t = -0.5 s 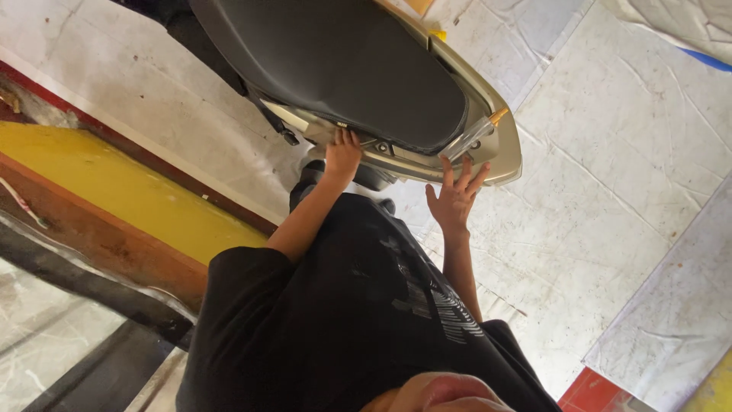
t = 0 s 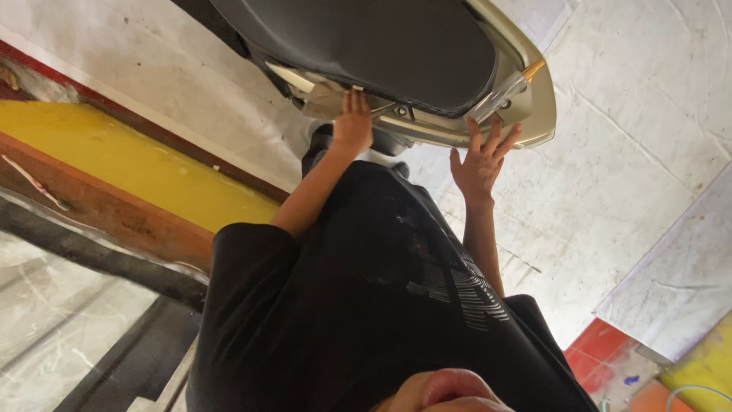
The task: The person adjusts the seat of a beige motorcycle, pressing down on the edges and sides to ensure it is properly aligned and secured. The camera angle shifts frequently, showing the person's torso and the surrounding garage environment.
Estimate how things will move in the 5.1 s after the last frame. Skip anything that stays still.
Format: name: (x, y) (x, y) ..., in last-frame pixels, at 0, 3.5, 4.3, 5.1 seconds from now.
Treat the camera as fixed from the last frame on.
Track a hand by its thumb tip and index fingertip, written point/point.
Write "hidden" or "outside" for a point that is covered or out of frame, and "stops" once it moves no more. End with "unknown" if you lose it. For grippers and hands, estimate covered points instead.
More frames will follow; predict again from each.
left hand: (364, 120)/(361, 88) (353, 135)/(374, 105) (335, 122)/(339, 101) (326, 125)/(329, 116)

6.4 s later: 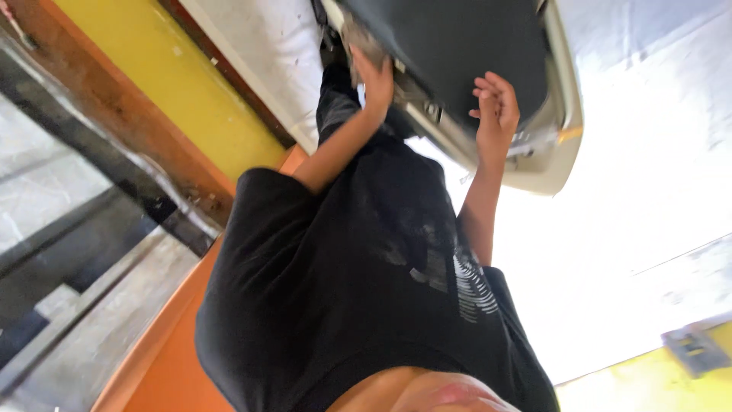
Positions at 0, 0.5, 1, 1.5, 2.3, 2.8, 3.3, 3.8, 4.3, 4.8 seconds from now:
gray-brown piece of sandpaper: (361, 48) (353, 62) (347, 101) hidden hidden hidden hidden hidden hidden (369, 106)
left hand: (387, 52)/(349, 38) (372, 69)/(348, 63) (352, 101)/(351, 97) (357, 111)/(380, 116) (362, 107)/(382, 110) (368, 116)/(385, 124) (373, 121)/(394, 133) (378, 113)/(405, 125) (396, 137)/(416, 155) (383, 103)/(388, 98)
right hand: (483, 89)/(484, 74) (517, 76)/(527, 65) (490, 66)/(514, 45) (503, 102)/(528, 85) (512, 111)/(536, 94) (516, 107)/(540, 89) (520, 111)/(544, 93) (524, 103)/(551, 85) (513, 59)/(541, 37) (442, 72)/(451, 38)

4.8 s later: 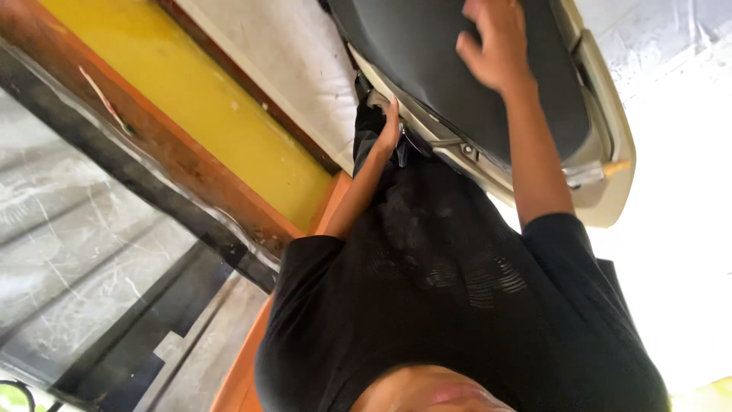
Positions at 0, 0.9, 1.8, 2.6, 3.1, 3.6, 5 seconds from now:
gray-brown piece of sandpaper: (381, 104) (407, 78) (414, 64) (425, 83) (416, 82) (414, 70) (412, 63)
left hand: (395, 99)/(398, 94) (447, 103)/(437, 69) (448, 87)/(434, 58) (479, 99)/(465, 68) (471, 86)/(452, 62) (457, 88)/(430, 57) (462, 93)/(439, 65)
right hand: (457, 57)/(463, 22) (487, 87)/(497, 57) (510, 97)/(520, 67) (519, 97)/(531, 65) (520, 84)/(528, 59) (520, 82)/(528, 62) (523, 75)/(529, 56)

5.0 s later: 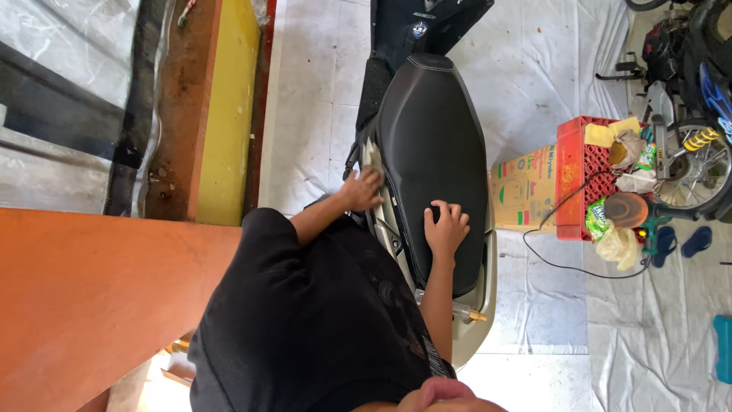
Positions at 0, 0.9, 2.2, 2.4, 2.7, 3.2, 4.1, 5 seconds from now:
gray-brown piece of sandpaper: (371, 167) (371, 178) (377, 183) (378, 177) (377, 185) stops
left hand: (387, 204)/(382, 184) (392, 215)/(390, 205) (395, 221)/(393, 215) (393, 204)/(390, 195) (394, 222)/(393, 215) (393, 216)/(395, 209) (395, 219)/(392, 206) (399, 222)/(393, 188)

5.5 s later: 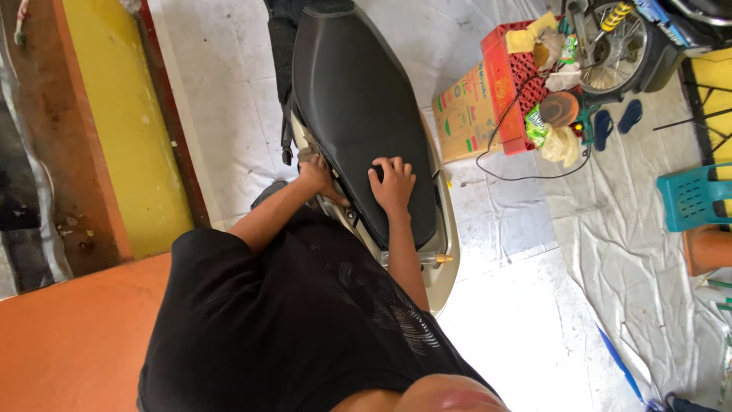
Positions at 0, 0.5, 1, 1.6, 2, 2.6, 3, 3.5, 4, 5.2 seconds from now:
left hand: (344, 208)/(328, 168) (353, 220)/(336, 191) (347, 218)/(332, 191) (331, 204)/(333, 175) (329, 176)/(326, 150) (333, 210)/(342, 192) (332, 201)/(336, 183) (331, 193)/(330, 167) (335, 192)/(337, 168) (335, 198)/(336, 179)

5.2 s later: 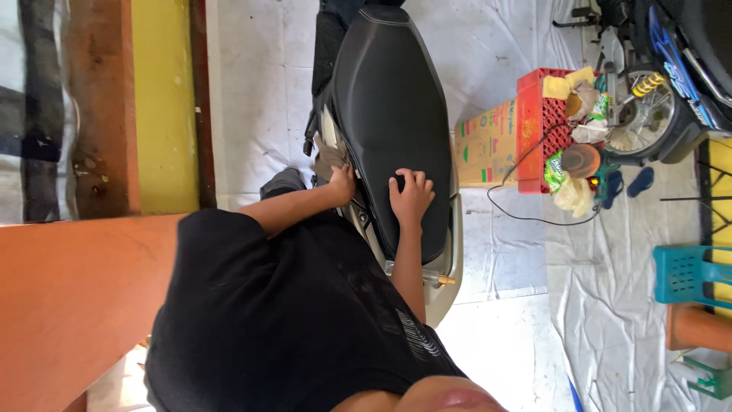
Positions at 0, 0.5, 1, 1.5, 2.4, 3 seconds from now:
gray-brown piece of sandpaper: (329, 160) (330, 156) (329, 130) (327, 128) (326, 116) (329, 116)
left hand: (348, 194)/(351, 176) (346, 193)/(348, 174) (343, 177)/(346, 145) (340, 173)/(344, 153) (338, 163)/(341, 137) (337, 170)/(346, 142)

